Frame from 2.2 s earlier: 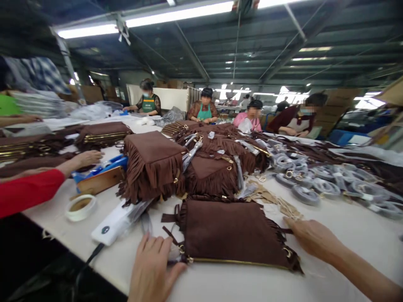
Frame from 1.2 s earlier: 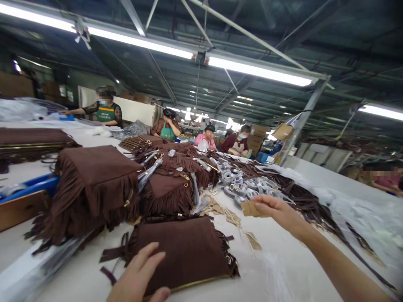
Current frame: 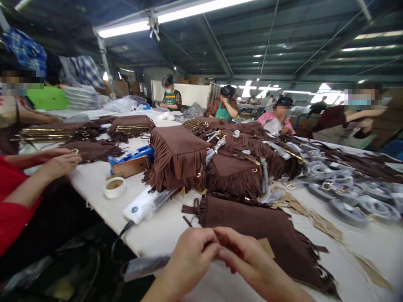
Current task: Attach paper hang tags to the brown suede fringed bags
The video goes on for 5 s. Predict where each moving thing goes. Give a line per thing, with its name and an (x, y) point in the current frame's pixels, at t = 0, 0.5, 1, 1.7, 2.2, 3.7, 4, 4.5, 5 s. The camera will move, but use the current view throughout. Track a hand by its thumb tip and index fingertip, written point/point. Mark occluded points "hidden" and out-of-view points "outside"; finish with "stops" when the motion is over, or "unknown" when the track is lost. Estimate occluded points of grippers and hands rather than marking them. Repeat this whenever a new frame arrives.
brown paper hang tag with string: (266, 248) hidden hidden (244, 260) (247, 259) hidden hidden (236, 257) (220, 256)
left hand: (218, 248)/(219, 260) (199, 223)/(196, 237) (198, 226)/(194, 237) (199, 244)/(198, 248) (212, 233)/(200, 240) (202, 243)/(204, 235) (203, 245)/(206, 236) (196, 219)/(201, 219) (206, 215)/(209, 214)
right hand: (219, 254)/(211, 242) (201, 227)/(199, 234) (201, 229)/(201, 239) (212, 234)/(213, 238) (216, 234)/(214, 241) (213, 240)/(212, 248) (213, 243)/(212, 251) (211, 224)/(206, 231) (206, 229)/(208, 236)

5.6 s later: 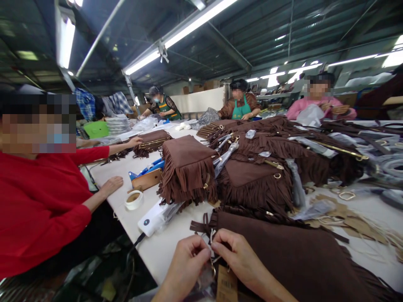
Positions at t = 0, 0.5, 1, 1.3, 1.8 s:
brown paper hang tag with string: (227, 285) (224, 269) (222, 253) (221, 252) (209, 247)
left hand: (209, 253)/(207, 259) (150, 201)/(155, 196) (201, 241)/(198, 244) (197, 237)/(196, 240) (201, 246)/(202, 237)

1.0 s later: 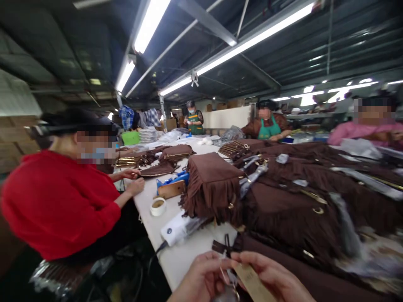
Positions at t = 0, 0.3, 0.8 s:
brown paper hang tag with string: (253, 284) (253, 281) (237, 273)
right hand: (262, 283)/(242, 261) (253, 279)/(238, 257) (240, 278)/(229, 271)

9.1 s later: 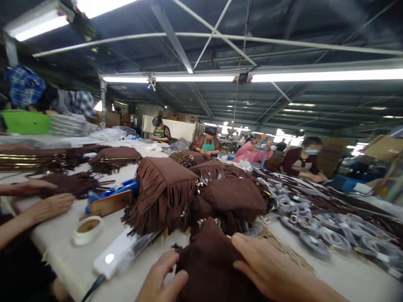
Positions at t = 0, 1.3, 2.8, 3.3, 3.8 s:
brown suede fringed bag: (211, 267) outside (212, 283) (228, 277) (228, 277)
left hand: (182, 270)/(183, 260) (169, 248)/(167, 245) outside unknown
right hand: (241, 261)/(236, 260) outside outside outside outside

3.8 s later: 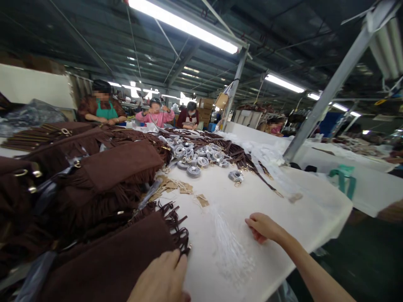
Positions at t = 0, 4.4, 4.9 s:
coiled plastic-wrapped strap with gold clasp: hidden (92, 292) outside
left hand: (177, 299)/(188, 263) (85, 261)/(99, 251) (78, 256)/(81, 252)

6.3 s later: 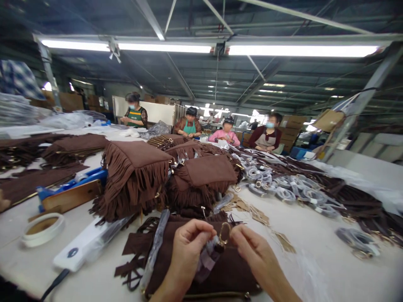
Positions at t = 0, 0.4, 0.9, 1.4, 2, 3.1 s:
coiled plastic-wrapped strap with gold clasp: (208, 258) outside outside outside outside outside
thin clear plastic loop fastener: (230, 221) (223, 248) hidden hidden hidden hidden
left hand: (215, 231)/(212, 232) (228, 242)/(226, 228) (208, 293)/(215, 253) (178, 247)/(185, 251) (174, 263)/(192, 240) (173, 256)/(177, 258)
right hand: (230, 230)/(234, 246) (235, 245)/(228, 253) (267, 274)/(265, 288) unknown

